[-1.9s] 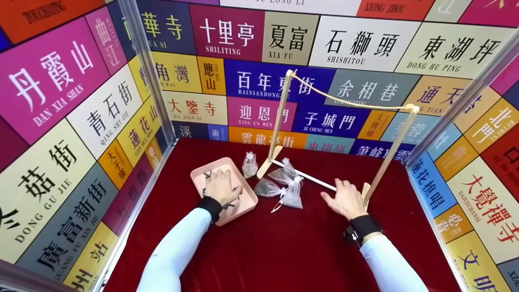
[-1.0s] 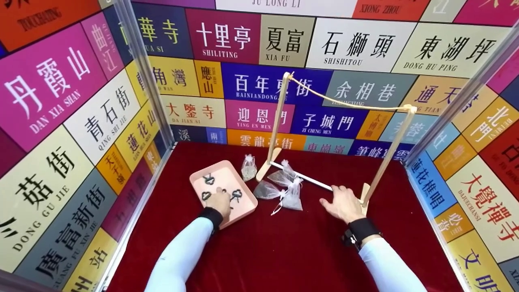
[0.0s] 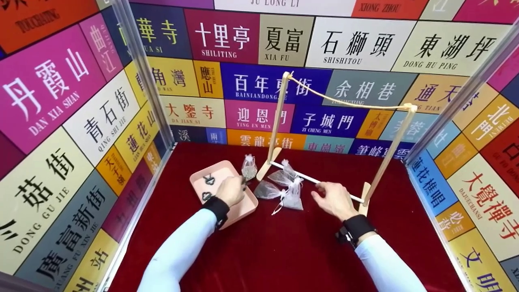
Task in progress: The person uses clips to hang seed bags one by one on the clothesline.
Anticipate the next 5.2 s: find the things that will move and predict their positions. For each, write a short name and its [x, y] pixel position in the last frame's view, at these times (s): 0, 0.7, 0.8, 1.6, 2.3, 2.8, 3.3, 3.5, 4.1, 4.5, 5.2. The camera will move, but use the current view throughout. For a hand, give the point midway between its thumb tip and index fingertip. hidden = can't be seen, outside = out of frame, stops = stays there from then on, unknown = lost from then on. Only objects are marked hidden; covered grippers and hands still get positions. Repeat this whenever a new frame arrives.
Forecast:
small mesh seed bag: [249, 168] [249, 168] [249, 168] hidden hidden hidden [270, 149] [279, 137] [288, 109] [292, 106] [291, 114]
dark teal clip: [244, 182] [285, 184] [285, 185] [298, 183] [318, 182] [319, 180] [316, 146] [315, 132] [314, 93] [307, 91] [303, 99]
left hand: [248, 183] [284, 180] [286, 181] [270, 162] [258, 155] [259, 157] [278, 128] [286, 117] [296, 82] [301, 81] [300, 90]
right hand: [319, 186] [292, 185] [292, 185] [310, 185] [331, 184] [335, 180] [331, 148] [330, 134] [329, 95] [318, 89] [313, 101]

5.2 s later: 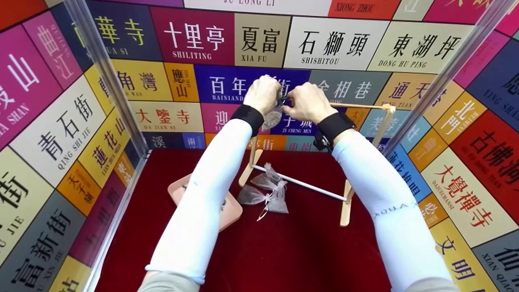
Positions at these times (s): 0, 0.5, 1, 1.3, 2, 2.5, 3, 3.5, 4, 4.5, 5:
small mesh seed bag: [272, 118] [278, 124] [294, 133] stops
dark teal clip: hidden hidden hidden hidden hidden [212, 199] [222, 186] [254, 171] [280, 180] [283, 177] [293, 172]
left hand: [280, 93] [273, 105] [241, 133] [217, 164] [215, 201] [218, 191] [227, 182] [265, 167] [282, 170] [280, 169] [256, 185]
right hand: [294, 104] [293, 116] [302, 138] [311, 149] [324, 166] [319, 172] [314, 173] [297, 173] [289, 179] [298, 177] [308, 176]

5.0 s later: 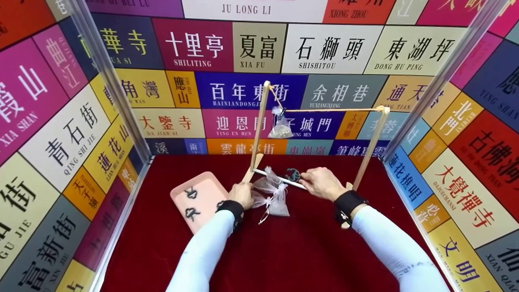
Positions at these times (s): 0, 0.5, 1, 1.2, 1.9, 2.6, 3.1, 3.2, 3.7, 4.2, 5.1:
small mesh seed bag: [257, 200] [259, 201] [258, 199] [259, 189] [276, 154] [285, 140] [287, 134] [291, 134] [281, 125] [287, 131] [281, 116]
dark teal clip: [293, 175] [296, 178] [297, 178] [298, 177] [311, 140] [308, 115] [307, 123] [307, 123] [306, 123] [314, 109] [293, 110]
left hand: [257, 189] [261, 198] [253, 193] [256, 189] [280, 152] [287, 140] [291, 135] [295, 136] [283, 128] [290, 135] [281, 116]
right hand: [308, 178] [310, 181] [311, 180] [311, 179] [326, 143] [325, 115] [324, 119] [324, 119] [322, 121] [336, 111] [303, 107]

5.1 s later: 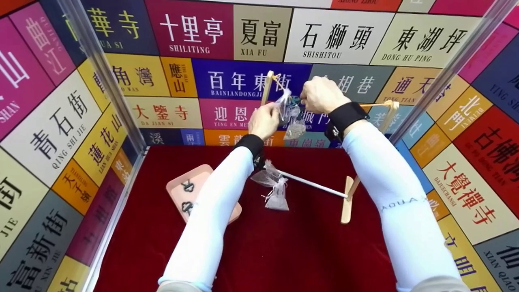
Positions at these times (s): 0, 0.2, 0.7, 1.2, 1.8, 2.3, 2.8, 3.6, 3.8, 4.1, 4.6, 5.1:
dark teal clip: [295, 101] [292, 106] [291, 111] stops
dark teal clip: [188, 187] [188, 187] [188, 187] [188, 187] [188, 187] hidden hidden [237, 176] [249, 175] [273, 176] [285, 178] [299, 172]
left hand: [283, 108] [283, 113] [284, 121] [251, 150] [214, 186] [208, 182] [209, 189] [244, 176] [258, 175] [279, 178] [291, 182] [284, 172]
right hand: [307, 99] [306, 103] [306, 107] [312, 135] [314, 168] [314, 176] [314, 181] [308, 181] [303, 179] [291, 176] [292, 178] [310, 172]

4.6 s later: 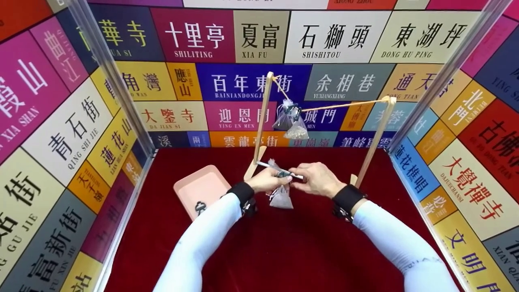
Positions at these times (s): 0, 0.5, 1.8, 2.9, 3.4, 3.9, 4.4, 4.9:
small mesh seed bag: [281, 198] [281, 198] [285, 187] [306, 132] [307, 133] [309, 134] [314, 135] [314, 134]
dark teal clip: [285, 174] [300, 168] [315, 157] [321, 111] [318, 114] [318, 120] [315, 119] [312, 119]
left hand: [294, 180] [287, 170] [298, 168] [311, 109] [315, 110] [314, 110] [314, 111] [292, 117]
right hand: [295, 175] [312, 170] [334, 157] [342, 106] [335, 110] [330, 119] [325, 123] [329, 138]

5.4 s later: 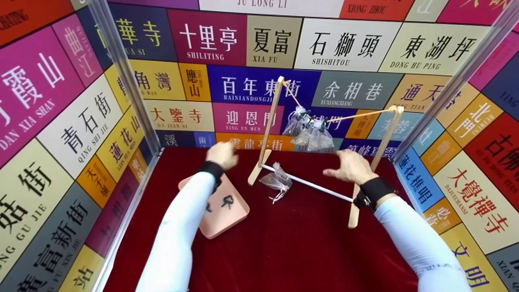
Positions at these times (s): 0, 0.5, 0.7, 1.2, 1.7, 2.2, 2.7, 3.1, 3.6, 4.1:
small mesh seed bag: [275, 180] [275, 180] [275, 180] [275, 180] [275, 180] hidden hidden hidden [283, 184] [285, 184]
dark teal clip: [208, 207] [214, 204] [216, 202] [221, 200] [258, 183] [294, 185] [296, 187] [300, 188] [313, 187] [317, 190]
right hand: [334, 159] [333, 172] [331, 176] [330, 185] [318, 188] [303, 188] [305, 185] [314, 189] [326, 190] [328, 192]

